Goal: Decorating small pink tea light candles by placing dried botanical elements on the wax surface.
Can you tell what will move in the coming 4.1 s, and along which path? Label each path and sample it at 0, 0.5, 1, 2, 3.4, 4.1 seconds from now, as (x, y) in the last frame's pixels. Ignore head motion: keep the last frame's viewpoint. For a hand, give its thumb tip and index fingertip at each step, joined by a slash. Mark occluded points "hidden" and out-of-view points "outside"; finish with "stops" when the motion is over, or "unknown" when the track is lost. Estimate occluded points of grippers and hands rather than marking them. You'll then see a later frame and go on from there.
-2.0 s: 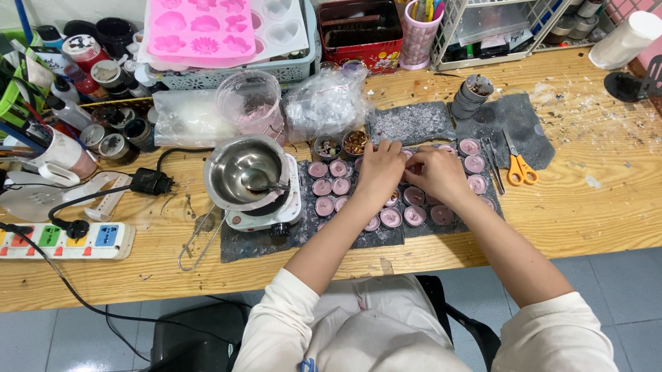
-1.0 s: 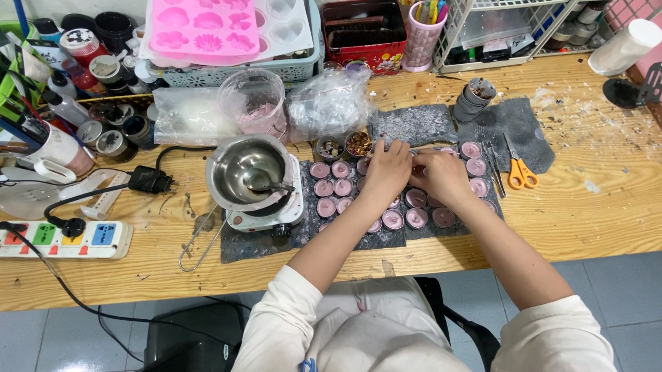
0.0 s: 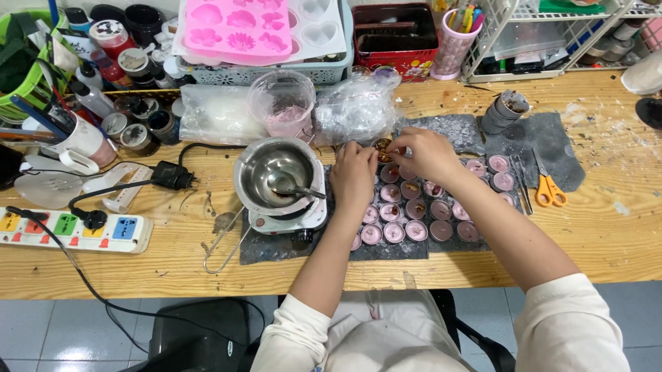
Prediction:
dark red dried petal: hidden hidden hidden (390, 145) (512, 207) (521, 222)
left hand: (376, 155)/(372, 154) (372, 157)/(370, 149) (370, 166)/(370, 151) (376, 164)/(374, 149) (441, 219)/(444, 206) (452, 219)/(454, 212)
right hand: (393, 159)/(392, 151) (390, 150)/(390, 144) (383, 160)/(379, 148) (397, 147)/(395, 142) (514, 218)/(517, 208) (534, 228)/(535, 218)

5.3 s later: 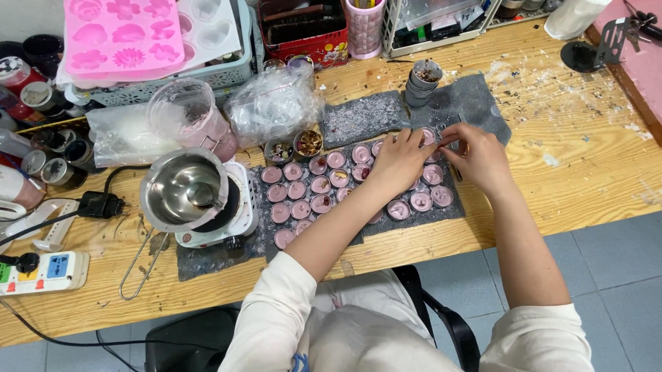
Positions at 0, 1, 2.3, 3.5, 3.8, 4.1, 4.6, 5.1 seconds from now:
dark red dried petal: hidden hidden hidden (301, 140) (296, 137) (305, 158) (327, 218) (411, 194)
left hand: (418, 166)/(433, 145) (373, 172)/(375, 150) (305, 177)/(295, 157) (290, 156)/(286, 147) (290, 155)/(289, 147) (301, 169)/(297, 156) (301, 243)/(298, 229) (310, 233)/(307, 219)
right hand: (443, 151)/(446, 135) (446, 144)/(450, 133) (303, 152)/(298, 143) (312, 144)/(308, 137) (302, 145)/(298, 133) (313, 161)/(311, 152) (333, 221)/(327, 212) (413, 200)/(415, 191)

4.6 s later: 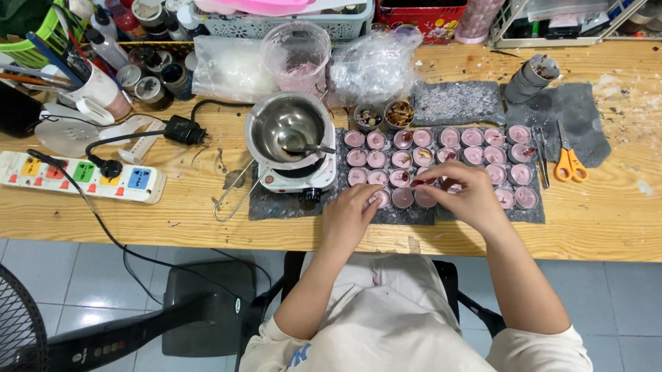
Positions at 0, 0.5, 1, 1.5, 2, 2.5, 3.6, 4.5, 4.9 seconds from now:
dark red dried petal: (418, 183) (512, 179) (513, 137) (493, 124) hidden hidden hidden hidden hidden
yellow dried petal: hidden hidden hidden hidden hidden hidden hidden (405, 111) (426, 124)
left hand: (379, 203)/(379, 189) (394, 194)/(394, 180) (464, 149)/(472, 132) (473, 129)/(475, 124) (469, 127)/(474, 122) (470, 126)/(473, 120) (390, 135)/(392, 121) (400, 125)/(395, 105) (418, 131)/(417, 123)
right hand: (423, 187)/(420, 177) (512, 185)/(517, 176) (510, 144)/(514, 132) (489, 137)/(494, 118) (486, 138)/(492, 115) (488, 134)/(493, 115) (406, 119)/(407, 110) (412, 116)/(413, 106) (433, 132)/(431, 124)

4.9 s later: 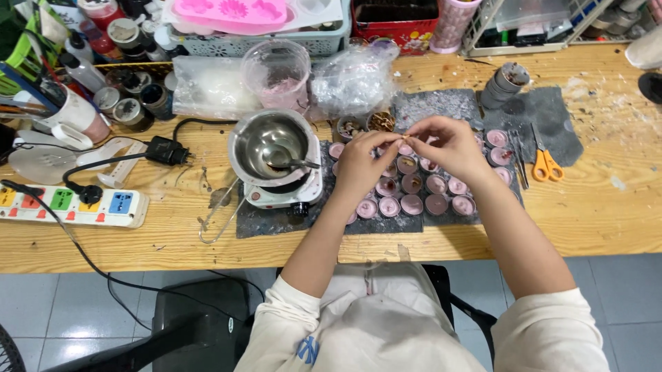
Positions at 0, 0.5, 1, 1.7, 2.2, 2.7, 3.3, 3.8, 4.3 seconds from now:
yellow dried petal: (404, 136) (460, 190) (439, 203) hidden hidden hidden (440, 201) stops
left hand: (397, 144)/(395, 136) (436, 210)/(438, 196) (433, 202)/(431, 196) (436, 201)/(434, 195) (435, 201)/(434, 195) (436, 201)/(434, 196) (424, 186)/(419, 173) (379, 152)/(375, 131) (380, 150)/(373, 132)
right hand: (412, 144)/(410, 135) (470, 194)/(470, 185) (447, 205)/(445, 197) (447, 219)/(445, 204) (446, 224)/(443, 206) (444, 222)/(442, 203) (461, 204)/(458, 193) (400, 127)/(394, 119) (387, 129)/(382, 123)

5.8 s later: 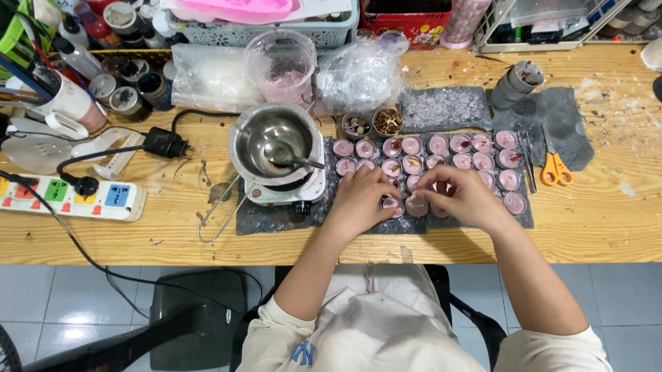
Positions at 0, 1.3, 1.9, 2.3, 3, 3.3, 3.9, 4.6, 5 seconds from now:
thin pale yellow dried petal: (411, 197) hidden hidden (394, 204) stops
tan dried petal: hidden hidden hidden hidden hidden hidden hidden (393, 120) (402, 133)
left hand: (396, 215)/(397, 201) (390, 214)/(391, 206) (393, 209)/(388, 202) (401, 184)/(392, 166) (391, 147)/(387, 121) (392, 147)/(383, 124) (393, 149)/(383, 127) (393, 130)/(386, 120) (396, 137)/(393, 131)
right hand: (423, 195)/(419, 189) (408, 227)/(401, 210) (409, 229)/(401, 212) (421, 163)/(417, 152) (402, 114)/(398, 107) (401, 119)/(398, 110) (399, 120)/(397, 111) (398, 125)/(391, 114) (411, 141)/(407, 131)

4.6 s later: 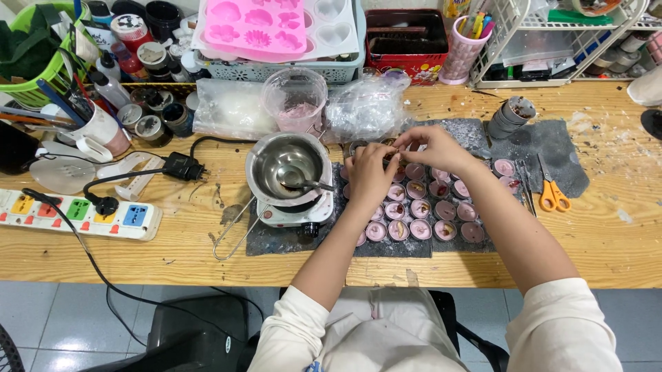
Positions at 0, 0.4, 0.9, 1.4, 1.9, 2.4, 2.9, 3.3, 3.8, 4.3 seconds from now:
tan dried petal: (398, 151) (407, 163) (418, 176) (420, 183) (441, 170) (423, 166) (419, 170) hidden hidden hidden
left hand: (398, 160)/(392, 151) (402, 166)/(399, 161) (416, 180)/(415, 175) (417, 182)/(414, 176) (406, 180)/(403, 169) (416, 171)/(413, 163) (412, 170)/(411, 165) stops
right hand: (403, 156)/(396, 146) (416, 170)/(412, 161) (426, 186)/(426, 175) (428, 186)/(425, 178) (450, 174)/(449, 166) (431, 173)/(431, 164) (426, 175)/(425, 167) (430, 174)/(426, 166) (429, 187)/(426, 177) (430, 183)/(425, 173)

